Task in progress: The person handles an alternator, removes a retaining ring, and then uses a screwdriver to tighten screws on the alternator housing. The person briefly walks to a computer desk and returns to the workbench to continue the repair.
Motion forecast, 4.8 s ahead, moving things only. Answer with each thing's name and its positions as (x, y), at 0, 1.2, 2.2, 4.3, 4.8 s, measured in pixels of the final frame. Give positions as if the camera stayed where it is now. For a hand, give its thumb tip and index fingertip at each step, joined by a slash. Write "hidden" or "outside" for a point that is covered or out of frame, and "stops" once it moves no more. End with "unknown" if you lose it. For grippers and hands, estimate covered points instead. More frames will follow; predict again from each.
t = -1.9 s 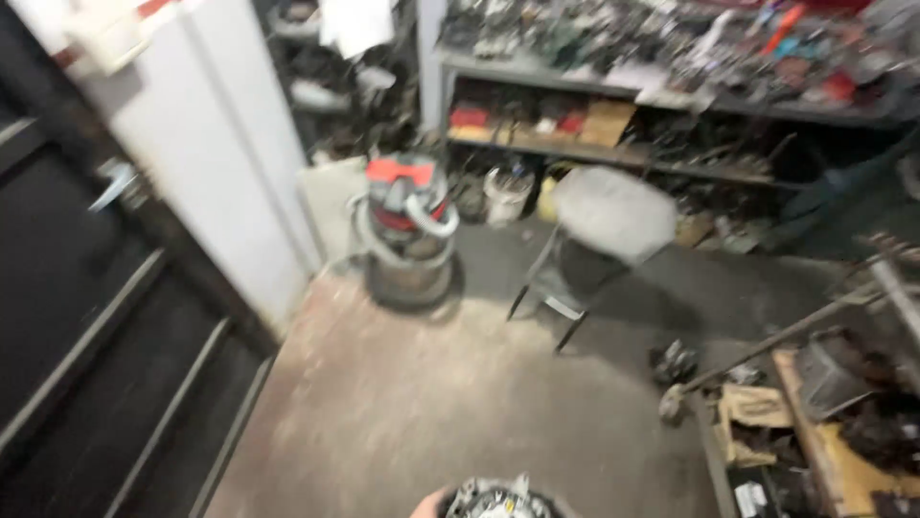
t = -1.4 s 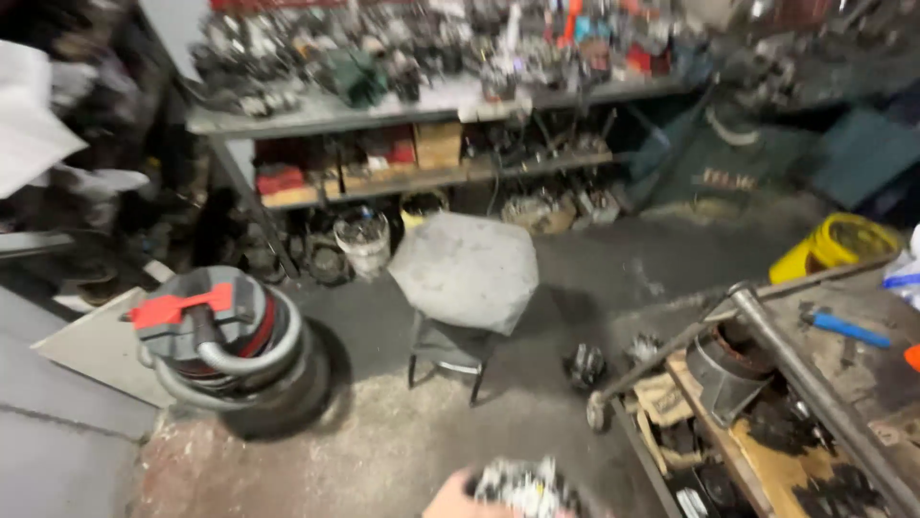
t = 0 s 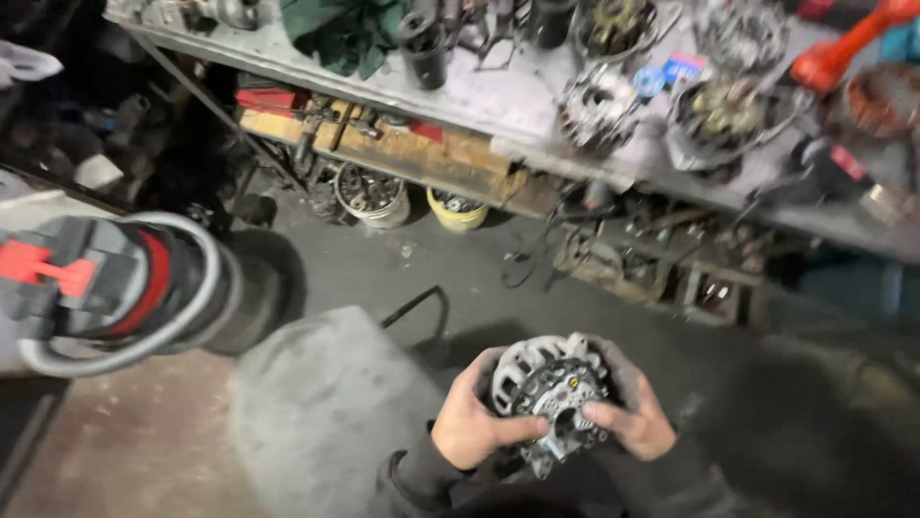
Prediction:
alternator rear housing with rectifier: (552, 400) (633, 168) (608, 226) hidden hidden
left hand: (550, 424)/(535, 352) (607, 165)/(617, 155) (574, 206)/(576, 197) unknown
right hand: (591, 414)/(578, 342) (669, 168)/(672, 124) outside outside outside

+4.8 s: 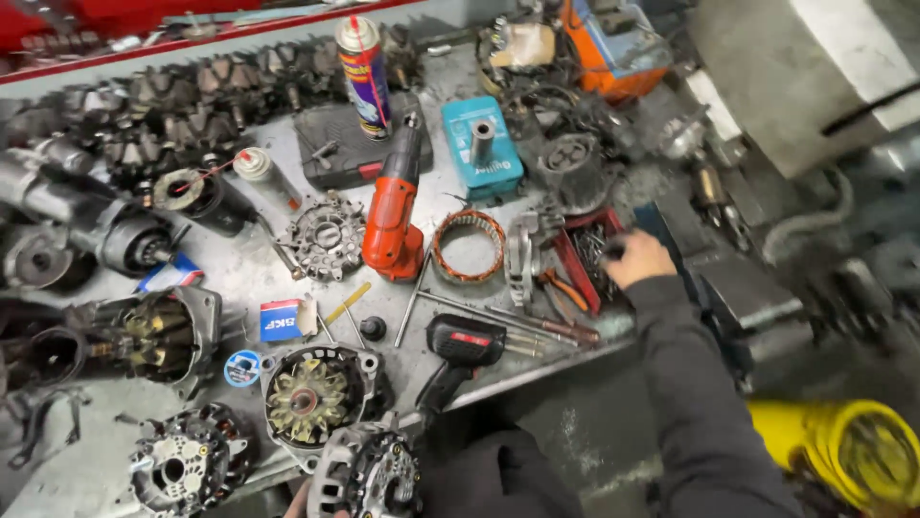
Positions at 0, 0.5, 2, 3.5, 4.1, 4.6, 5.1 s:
alternator rear housing with rectifier: hidden (431, 455) (478, 463) (492, 460) (492, 457) (491, 449) (490, 444)
small metal screw: hidden hidden (558, 293) (501, 441) (499, 447) (490, 433) (500, 434)
right hand: (607, 260)/(608, 248) (594, 258)/(604, 250) (569, 286)/(559, 282) (514, 437)/(507, 429) (512, 449)/(498, 434) (501, 437)/(495, 428) (512, 446)/(499, 426)

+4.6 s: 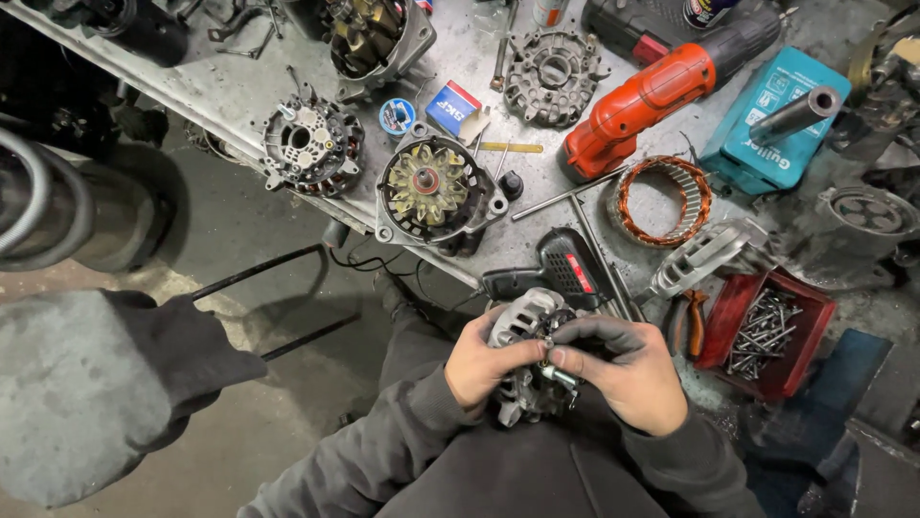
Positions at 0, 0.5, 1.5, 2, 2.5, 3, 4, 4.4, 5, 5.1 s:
alternator rear housing with rectifier: (533, 357) (539, 353) (538, 354) (539, 347) (536, 331) (517, 333) (513, 341) (515, 342) (525, 342) (524, 343)
small metal screw: (549, 345) (559, 354) (553, 375) hidden hidden hidden hidden hidden hidden hidden
left hand: (540, 349)/(540, 311) (548, 351)/(546, 310) (543, 340)/(543, 310) (543, 338)/(546, 311) (514, 325)/(520, 299) (502, 318)/(506, 292) (502, 324)/(507, 304) (502, 328)/(505, 306) (515, 325)/(519, 305) (515, 325)/(519, 304)
right hand: (556, 358)/(556, 347) (560, 372)/(564, 349) (570, 388)/(569, 374) (563, 378)/(572, 359) (548, 364)/(563, 337) (771, 318)/(785, 310) (812, 344)/(816, 335) (751, 357)/(760, 345) (735, 343)/(747, 334) (736, 343)/(746, 332)

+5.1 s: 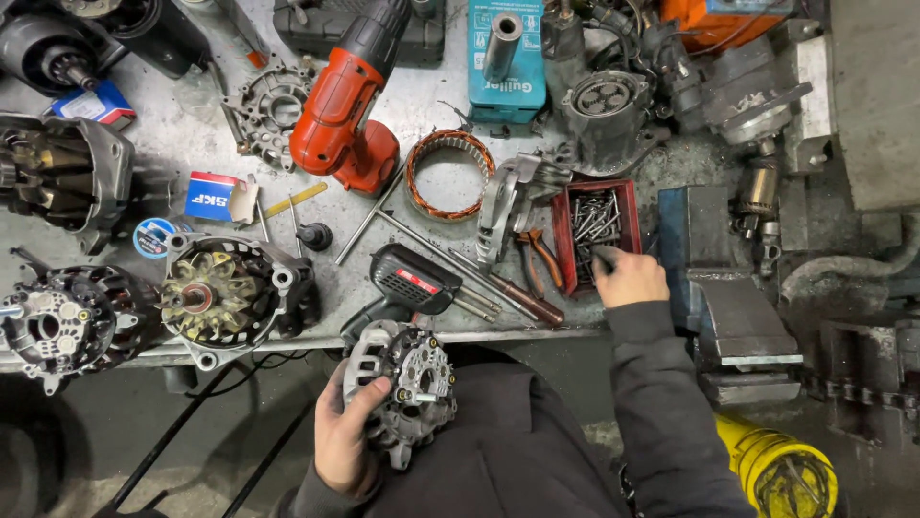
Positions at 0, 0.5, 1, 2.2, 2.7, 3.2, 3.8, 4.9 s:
alternator rear housing with rectifier: (402, 388) (397, 387) (408, 389) (418, 406) (411, 407) (388, 414) (374, 417) outside
small metal screw: hidden (608, 272) (554, 334) (477, 408) hidden hidden hidden hidden
left hand: (381, 381)/(382, 354) (377, 384)/(376, 352) (393, 383)/(391, 355) (375, 409)/(401, 353) (375, 411)/(394, 355) (352, 421)/(370, 365) (334, 426)/(355, 367) outside/(185, 462)
right hand: (596, 259)/(600, 244) (619, 266)/(609, 264) (569, 331)/(552, 321) (491, 410)/(484, 395) (480, 407)/(484, 377) (453, 405)/(462, 382) (563, 321)/(555, 287) (562, 388)/(571, 363)

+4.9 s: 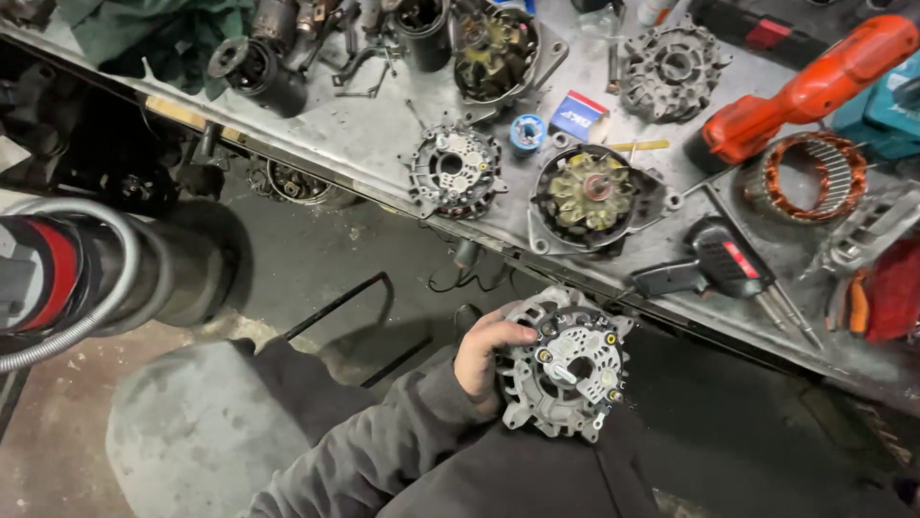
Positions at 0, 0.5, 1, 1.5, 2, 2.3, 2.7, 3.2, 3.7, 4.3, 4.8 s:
alternator rear housing with rectifier: (563, 363) (517, 383) (511, 385) (507, 385) (501, 376) (493, 374) (491, 373) (485, 372) (493, 375) (506, 385) (600, 369)
long screwdriver with reddish-brown handle: hidden (670, 408) (652, 403) (673, 410) (722, 435) (702, 434) (654, 383) (630, 374) (648, 343) (529, 336) (651, 325)
left hand: (528, 336)/(564, 307) (486, 354)/(525, 327) (486, 353)/(517, 330) (492, 352)/(517, 333) (496, 350)/(508, 328) (492, 355)/(501, 330) (478, 340)/(497, 322) (473, 337)/(490, 322) (485, 341)/(496, 322) (510, 345)/(523, 328) (602, 339)/(611, 319)
right hand: (873, 412)/(876, 396) (823, 454)/(779, 440) (808, 430)/(752, 412) (824, 488)/(754, 410) (801, 480)/(837, 440) (743, 483)/(755, 426) (623, 404)/(644, 366) (528, 380)/(551, 350) (530, 362)/(556, 333) (525, 372)/(554, 360) (654, 369)/(694, 365)

